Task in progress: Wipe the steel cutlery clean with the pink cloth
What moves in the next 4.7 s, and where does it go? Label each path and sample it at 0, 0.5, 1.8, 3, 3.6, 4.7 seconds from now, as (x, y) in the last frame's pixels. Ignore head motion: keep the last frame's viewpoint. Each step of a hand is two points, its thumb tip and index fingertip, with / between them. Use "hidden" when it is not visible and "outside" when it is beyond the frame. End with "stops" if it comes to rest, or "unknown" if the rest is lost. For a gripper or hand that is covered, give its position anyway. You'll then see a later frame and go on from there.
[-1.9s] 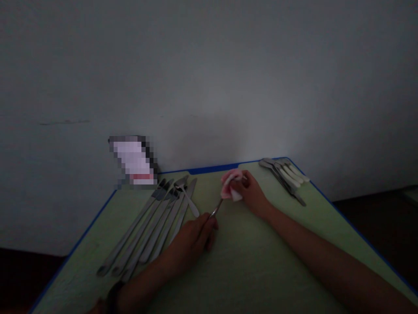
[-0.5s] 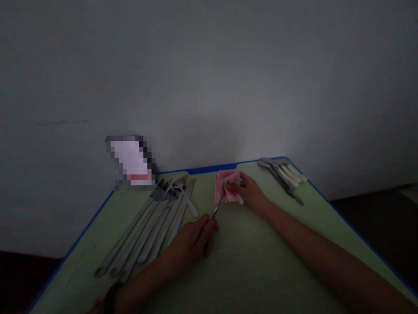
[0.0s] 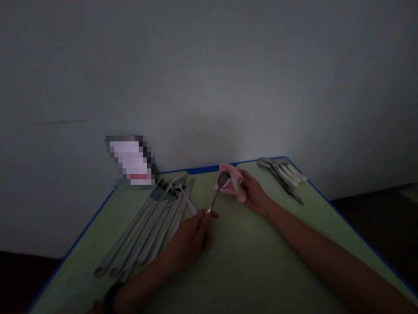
pink and white cloth: (232, 181) (229, 190) (231, 200) (230, 186) (227, 190) (226, 191)
steel spoon: (214, 201) (214, 214) (212, 211) (217, 208) (215, 212) (214, 211)
left hand: (211, 216)/(218, 217) (215, 227)/(220, 227) (204, 216)/(195, 240) (215, 222)/(210, 240) (215, 224)/(212, 239) (215, 224)/(207, 245)
right hand: (238, 175)/(236, 174) (228, 186)/(225, 180) (228, 195)/(221, 193) (243, 173)/(232, 177) (229, 183)/(224, 189) (227, 182)/(225, 195)

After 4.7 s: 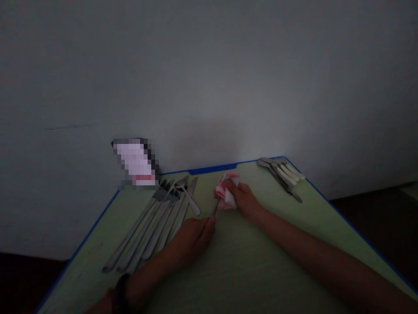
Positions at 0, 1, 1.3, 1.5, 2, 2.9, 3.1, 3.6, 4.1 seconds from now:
steel spoon: (216, 209) (219, 206) (221, 205) (219, 207) (223, 201) (224, 207) (224, 207) (222, 206) (223, 203)
left hand: (216, 222)/(209, 242) (217, 222)/(214, 236) (217, 223)/(213, 239) (217, 223)/(213, 238) (218, 225)/(213, 240) (223, 236)/(212, 228) (223, 236)/(211, 222) (218, 232)/(218, 229) (211, 223)/(212, 215)
right hand: (228, 181)/(226, 194) (232, 176)/(229, 180) (238, 172)/(234, 173) (232, 179)/(230, 180) (237, 178)/(234, 179) (227, 187)/(228, 191) (225, 189)/(227, 193) (224, 187)/(220, 188) (225, 197)/(222, 189)

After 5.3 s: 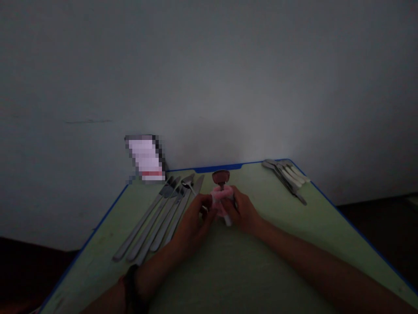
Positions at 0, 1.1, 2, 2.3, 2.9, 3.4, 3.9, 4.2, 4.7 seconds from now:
pink and white cloth: (222, 200) (230, 189) (228, 193) (227, 194) (230, 187) (229, 189) (233, 184) (230, 188) (232, 192)
steel spoon: (222, 194) (230, 191) (228, 195) (226, 194) (227, 204) (225, 203) (226, 207) (225, 208) (225, 211)
left hand: (214, 210)/(216, 203) (221, 219)/(223, 218) (224, 221)/(220, 232) (223, 218)/(219, 230) (223, 223)/(215, 236) (223, 224)/(223, 228) (223, 229)/(216, 236) (223, 230)/(217, 237) (225, 233)/(217, 239)
right hand: (225, 200)/(217, 194) (234, 181)/(229, 182) (230, 188)/(226, 184) (230, 188)/(224, 186) (235, 180)/(231, 181) (231, 186)/(228, 181) (238, 178)/(236, 176) (231, 185)/(230, 180) (232, 195)/(228, 183)

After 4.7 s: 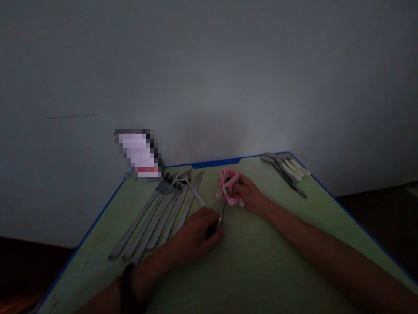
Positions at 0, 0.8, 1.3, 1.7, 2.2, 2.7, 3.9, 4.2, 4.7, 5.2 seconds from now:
steel spoon: (193, 189) (193, 189) (193, 189) (193, 189) (192, 191) (209, 192) (196, 193) stops
left hand: (223, 230)/(215, 236) (223, 230)/(216, 235) (221, 233)/(217, 235) (225, 230)/(219, 232) (226, 226)/(225, 204) stops
right hand: (230, 190)/(226, 178) (227, 182)/(225, 177) (226, 185)/(223, 178) (229, 178)/(223, 179) (231, 174)/(227, 176) (230, 175)/(226, 176) (229, 177)/(224, 178) (228, 177)/(224, 178) (228, 179)/(224, 178) (226, 188)/(223, 177)

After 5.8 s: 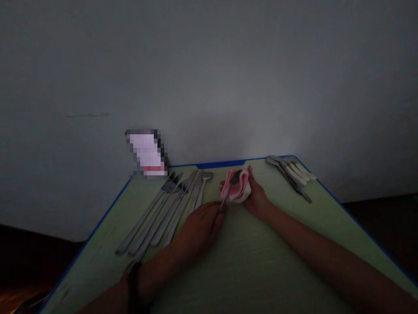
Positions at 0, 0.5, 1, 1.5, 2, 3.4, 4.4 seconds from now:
left hand: (223, 218)/(227, 212) (218, 207)/(221, 216) (222, 210)/(226, 213) (225, 217)/(229, 213) (224, 212)/(228, 215) (222, 221)/(222, 193) (217, 221)/(224, 194)
right hand: (249, 167)/(230, 176) (250, 166)/(239, 171) (246, 169)/(236, 171) (256, 165)/(234, 172) (247, 173)/(236, 172) (244, 171)/(232, 174) (240, 173)/(227, 178)

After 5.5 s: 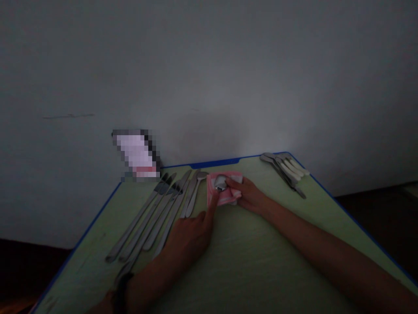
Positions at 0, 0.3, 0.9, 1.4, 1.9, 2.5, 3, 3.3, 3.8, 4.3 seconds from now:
steel spoon: (216, 193) (216, 194) (216, 194) (217, 194) (217, 194) (216, 192) (216, 195) (220, 196) (224, 194) (219, 204)
left hand: (207, 222)/(215, 194) (207, 222)/(214, 194) (207, 221)/(217, 195) (208, 225)/(218, 196) (209, 226)/(217, 195) (209, 225)/(215, 193) (209, 228)/(217, 197) (211, 230)/(220, 198) (212, 224)/(220, 197) (213, 222)/(213, 214)
right hand: (226, 181)/(223, 179) (228, 180)/(222, 178) (226, 181)/(223, 179) (226, 181)/(222, 178) (226, 180)/(222, 179) (239, 169)/(225, 176) (226, 181)/(221, 181) (229, 175)/(225, 182) (233, 172)/(230, 178) (232, 172)/(228, 180)

